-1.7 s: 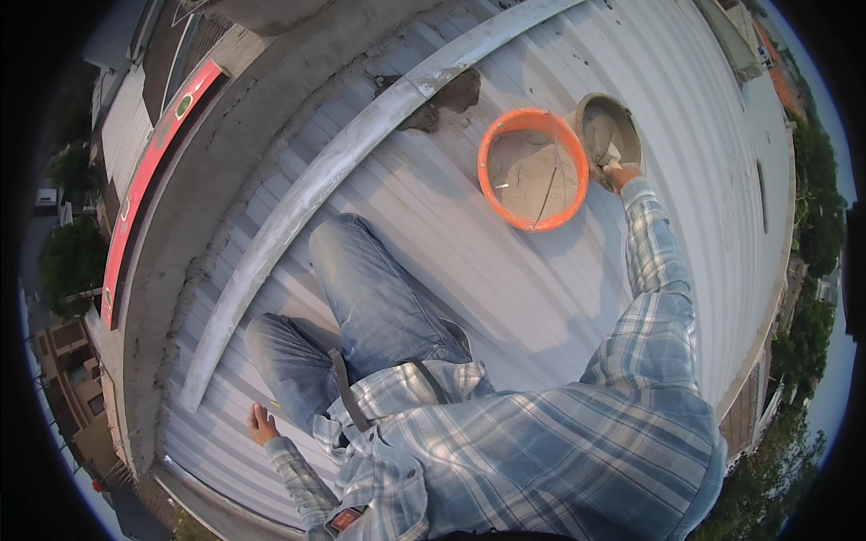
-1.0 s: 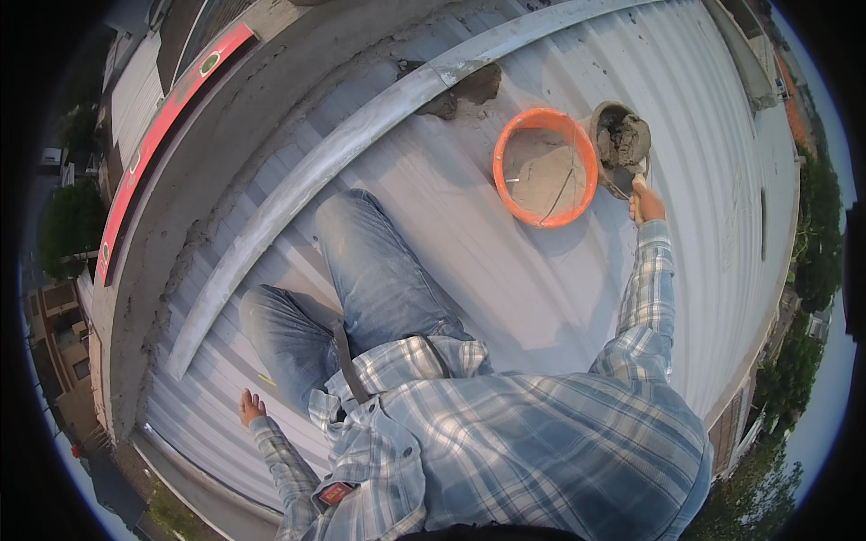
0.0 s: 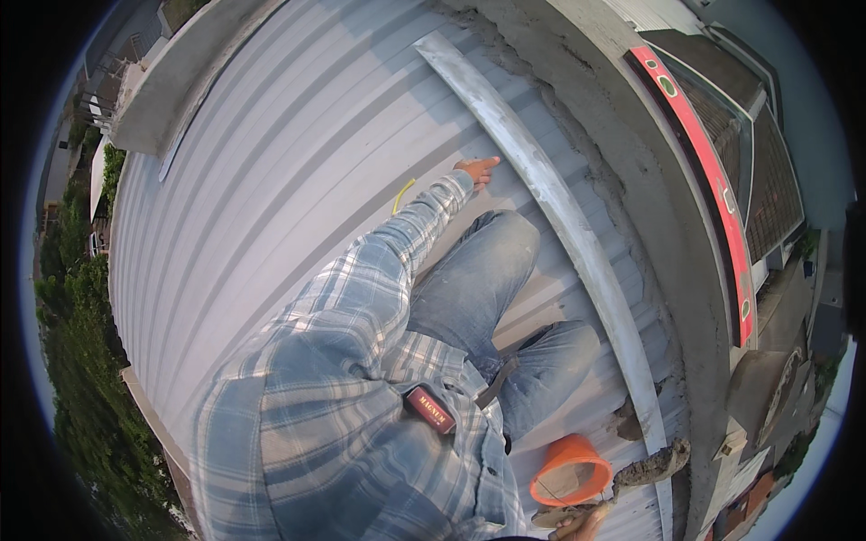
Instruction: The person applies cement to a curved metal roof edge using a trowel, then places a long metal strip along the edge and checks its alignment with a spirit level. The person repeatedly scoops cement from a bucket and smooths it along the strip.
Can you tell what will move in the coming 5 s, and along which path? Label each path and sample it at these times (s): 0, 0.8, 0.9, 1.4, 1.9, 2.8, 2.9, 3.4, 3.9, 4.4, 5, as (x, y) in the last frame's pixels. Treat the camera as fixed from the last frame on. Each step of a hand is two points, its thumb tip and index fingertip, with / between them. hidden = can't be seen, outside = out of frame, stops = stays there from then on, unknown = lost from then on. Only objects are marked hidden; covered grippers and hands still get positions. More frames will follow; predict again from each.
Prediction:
wooden-handled trowel: (629, 480) (593, 228) (566, 205) (426, 131) (427, 123) (474, 163) (500, 183) outside (565, 506) (562, 504) (612, 523)
long silver metal strip: (593, 264) (571, 211) (558, 193) (558, 173) (564, 182) (571, 225) (581, 236) (607, 318) (606, 294) (604, 287) (608, 279)
left hand: (499, 159)/(487, 164) (529, 155)/(514, 154) (529, 155)/(518, 152) (518, 161)/(523, 159) (519, 157)/(524, 156) (504, 155)/(505, 153) (501, 151)/(503, 149) (496, 120)/(501, 120) (486, 99)/(489, 106) (479, 97)/(480, 104) (522, 140)/(510, 125)
right hand: (608, 496)/(605, 487) (593, 283)/(596, 280) (571, 261)/(577, 256) (453, 144)/(453, 156) (443, 135)/(445, 150) (521, 210)/(515, 214) (544, 246)/(538, 241) outside (547, 509)/(546, 514) (545, 515)/(540, 511) (592, 532)/(596, 526)

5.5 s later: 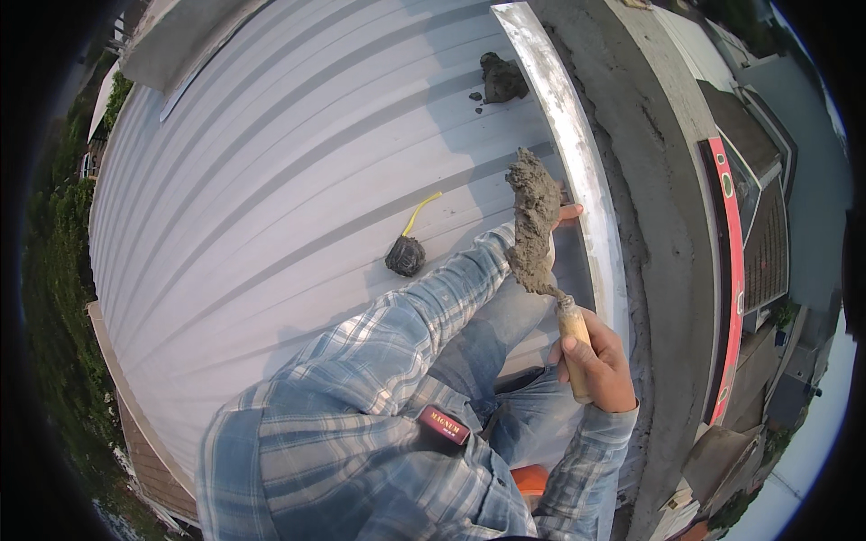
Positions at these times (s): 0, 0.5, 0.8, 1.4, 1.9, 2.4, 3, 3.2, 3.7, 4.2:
wooden-handled trowel: (541, 273) (480, 121) (486, 120) (488, 104) (643, 434) outside (508, 497) (507, 497) (513, 511) (507, 510)
long silver metal strip: (605, 257) (597, 211) (601, 212) (602, 234) (594, 326) (593, 347) (593, 332) stops
left hand: (576, 203)/(566, 179) (571, 206)/(568, 195) (573, 210)/(570, 198) (565, 212)/(561, 196) (552, 174)/(550, 156) (539, 139)/(540, 135) (539, 138)/(540, 135) (538, 137)/(539, 133) (539, 141)/(539, 134) (537, 144)/(536, 137)
right hand: (565, 333)/(555, 313) (496, 144)/(494, 152) (495, 138)/(495, 147) (506, 130)/(500, 143) (584, 474)/(600, 462) outside (492, 505)/(498, 506) (495, 500)/(493, 498) (493, 519)/(489, 516) (485, 518)/(481, 515)

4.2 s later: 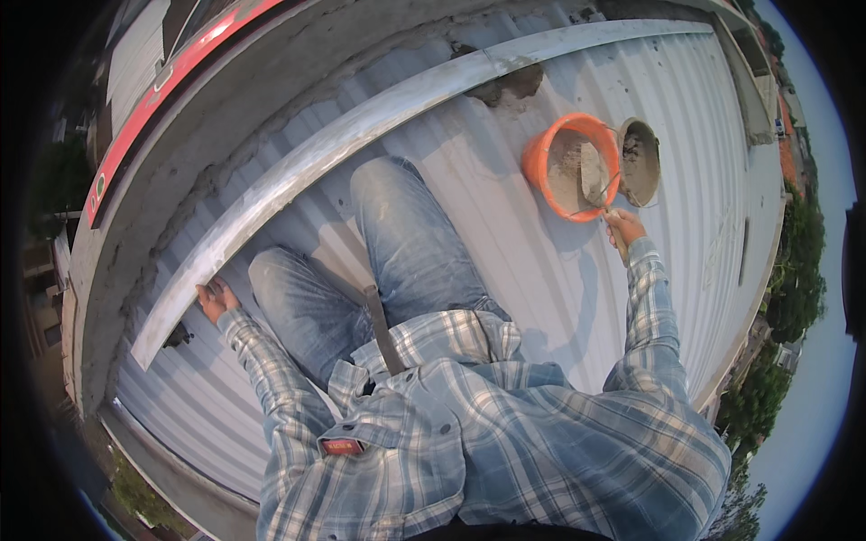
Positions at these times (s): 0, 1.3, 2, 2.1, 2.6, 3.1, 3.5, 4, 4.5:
wooden-handled trowel: (595, 183) (208, 340) (192, 331) (186, 329) (205, 343) (301, 195) (589, 91) (597, 177) (602, 190)
long silver metal strip: (355, 128) (217, 204) (239, 175) (238, 172) (259, 172) (276, 185) (354, 113) (378, 111) (380, 107)
left hand: (196, 285)/(195, 281) (210, 246)/(214, 244) (214, 239)/(220, 241) (216, 237)/(222, 241) (215, 242)/(217, 245) (220, 260)/(220, 263) (216, 280)/(220, 275) (214, 268)/(220, 277) (211, 263)/(219, 265)
right hand: (607, 213)/(604, 216) (206, 337)/(212, 325) (199, 341)/(206, 335) (194, 344)/(200, 337) (209, 349)/(218, 337) (337, 214)/(346, 203) (626, 140)/(609, 136) (615, 193)/(616, 192) (462, 126)/(461, 134)

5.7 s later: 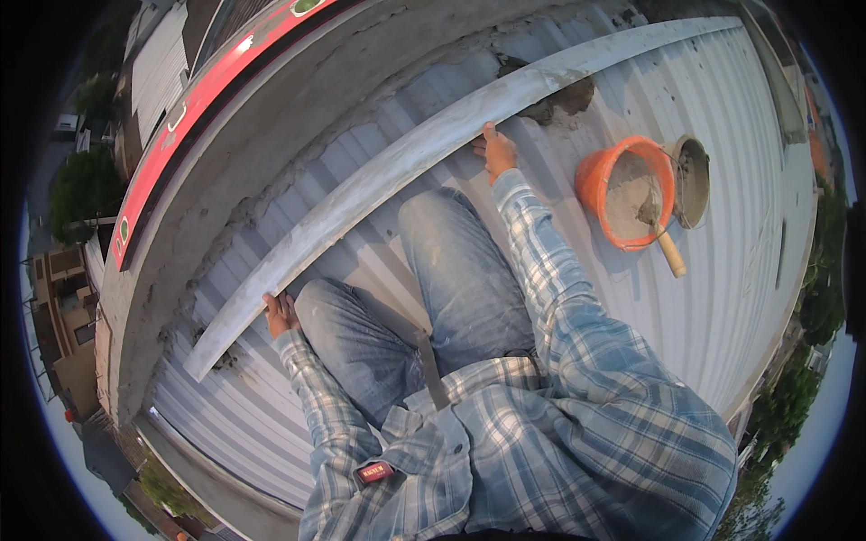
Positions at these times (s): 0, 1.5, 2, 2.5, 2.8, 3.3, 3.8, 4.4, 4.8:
long silver metal strip: (409, 154) (445, 129) (424, 142) (408, 159) stops
red spirit level: (180, 115) (359, 167) (609, 116) (662, 190) (629, 189) (476, 98) (456, 81) (465, 83) (468, 83)
left hand: (262, 294)/(267, 294) (259, 290)/(270, 282) (252, 294)/(262, 288) (255, 322)/(267, 326) (258, 293)/(251, 287) (325, 180)/(315, 171) (345, 145)/(334, 153) (362, 140)/(353, 151) (366, 140)/(361, 149)
right hand: (487, 122)/(480, 129) (469, 229)/(494, 172) (574, 108)/(594, 113) (660, 154)/(646, 163) (667, 281)/(673, 220) (554, 88)/(521, 54) (532, 58)/(496, 36) (548, 54)/(508, 39) (577, 43)/(543, 27)

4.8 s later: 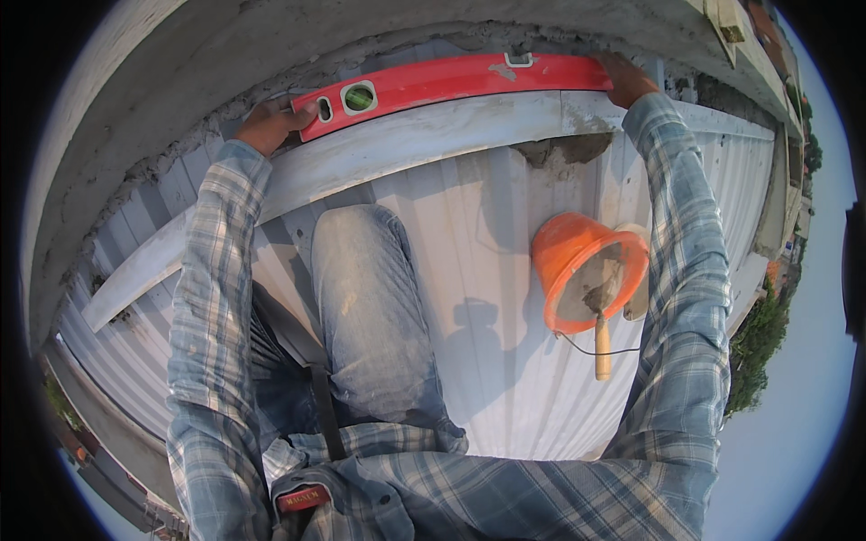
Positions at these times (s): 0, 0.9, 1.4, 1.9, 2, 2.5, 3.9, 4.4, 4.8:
long silver metal strip: (379, 146) (379, 146) (379, 146) (379, 146) (379, 146) (311, 165) (299, 180) (347, 165) (370, 160)
red spirit level: (474, 76) (484, 77) (480, 75) (497, 72) (495, 74) (530, 70) (543, 66) (511, 73) (502, 79)
left hand: (315, 104)/(308, 109) (328, 104)/(309, 90) (318, 111)/(299, 101) (132, 268)/(133, 281) (137, 284)/(143, 301) (137, 266)/(118, 292) (146, 275)/(113, 285) (131, 287)/(106, 291) (128, 285)/(105, 288)
right hand: (618, 85)/(590, 49) (587, 56)/(587, 44) (578, 53)/(574, 43) (587, 53)/(579, 42) (587, 56)/(578, 44) (599, 57)/(593, 49) (615, 53)/(618, 51) (593, 53)/(588, 46) (589, 59)/(578, 48)

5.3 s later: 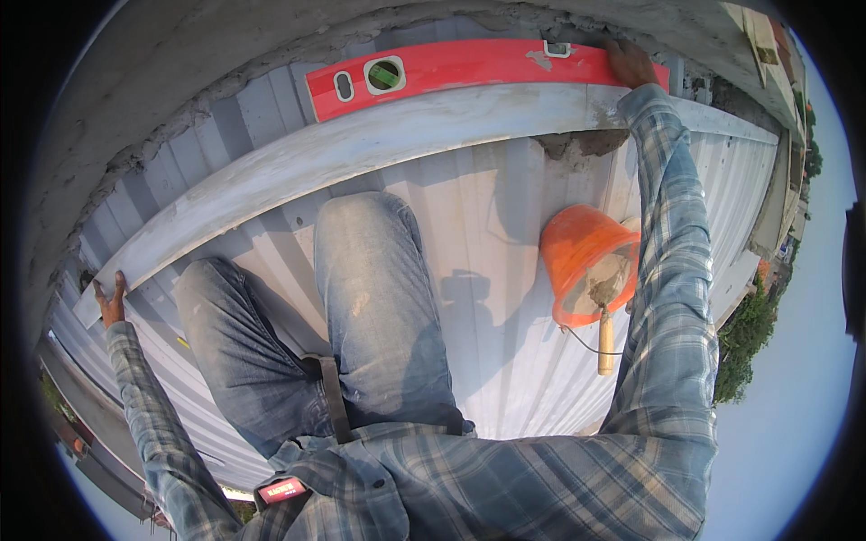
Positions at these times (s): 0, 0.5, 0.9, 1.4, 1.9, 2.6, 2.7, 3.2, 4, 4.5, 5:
left hand: (118, 273)/(94, 278) (115, 272)/(94, 277) (175, 259)/(126, 214) (280, 208)/(266, 137) (271, 208)/(267, 137) (271, 208)/(268, 137) (272, 209)/(268, 136) (439, 181)/(444, 133) (485, 137)/(494, 106) stops

